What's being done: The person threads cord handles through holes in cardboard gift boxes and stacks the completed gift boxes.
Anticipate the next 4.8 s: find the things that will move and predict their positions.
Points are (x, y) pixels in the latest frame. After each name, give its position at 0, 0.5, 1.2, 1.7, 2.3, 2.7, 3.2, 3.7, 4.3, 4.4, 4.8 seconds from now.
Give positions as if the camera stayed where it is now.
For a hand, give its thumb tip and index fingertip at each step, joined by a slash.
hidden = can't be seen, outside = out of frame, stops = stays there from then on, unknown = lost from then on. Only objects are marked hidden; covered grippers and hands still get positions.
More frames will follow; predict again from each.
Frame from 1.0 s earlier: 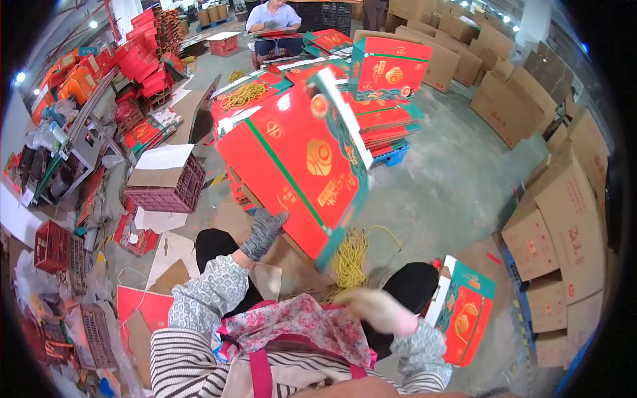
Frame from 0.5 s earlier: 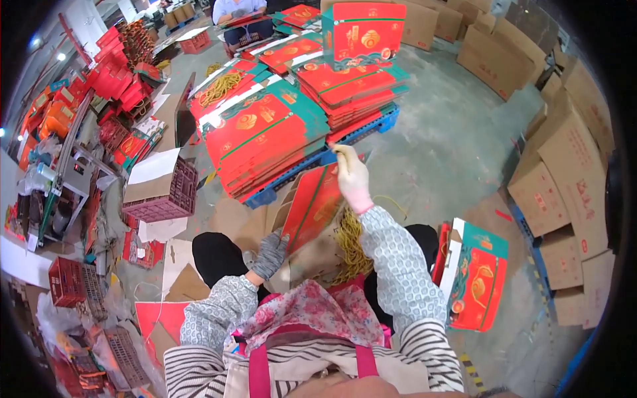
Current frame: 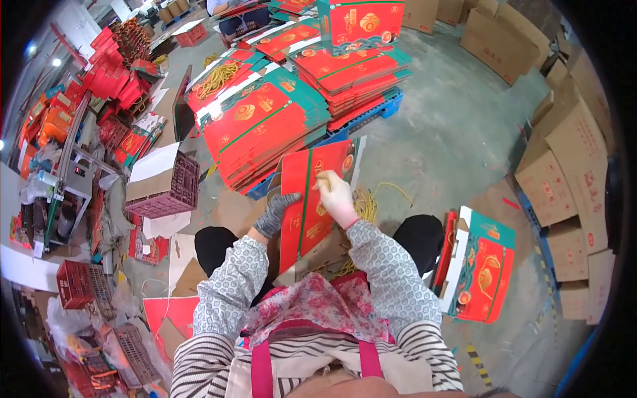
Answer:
red and green cardboard gift box: (315, 199) (312, 198) (316, 201) (305, 204) (294, 205) (288, 205) stops
yellow cord handle: (320, 182) (317, 192) (323, 190) (328, 192) (334, 195) (301, 199) (291, 200) (309, 186) (304, 197) stops
left hand: (298, 195)/(303, 184) (293, 195)/(298, 188) (310, 199)/(313, 187) (299, 197)/(300, 186) (281, 219)/(292, 215) (281, 219)/(289, 214) (274, 214)/(284, 208) unknown
right hand: (321, 180)/(319, 177) (317, 190)/(318, 189) (319, 194)/(324, 194) (343, 195)/(338, 190) (391, 183)/(385, 179) (308, 225)/(304, 225) (296, 207)/(300, 204) (357, 200)/(351, 198) (315, 219)/(313, 218) (310, 227)/(310, 227) (303, 231)/(305, 231)

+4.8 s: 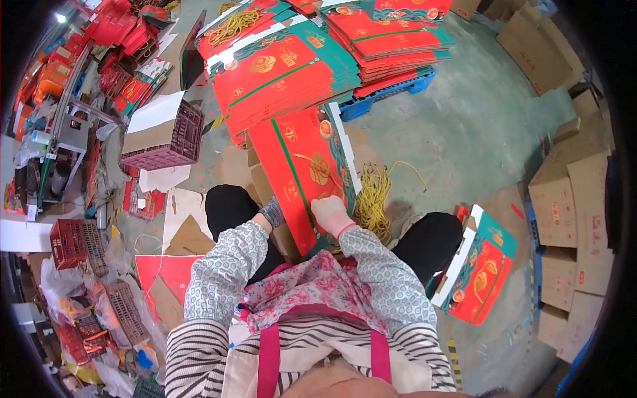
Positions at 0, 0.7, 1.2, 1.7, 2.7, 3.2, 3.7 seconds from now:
red and green cardboard gift box: (304, 177) (307, 178) (314, 172) (315, 177) (429, 176) (565, 252) (555, 283)
yellow cord handle: (324, 172) (327, 170) (333, 172) (339, 175) (453, 146) (549, 269) (570, 318)
right hand: (318, 208)/(320, 208) (324, 212)/(325, 201) (339, 216)/(347, 219) (338, 212)/(341, 206) (439, 227)/(429, 205) (529, 327)/(535, 313) (522, 331)/(532, 325)

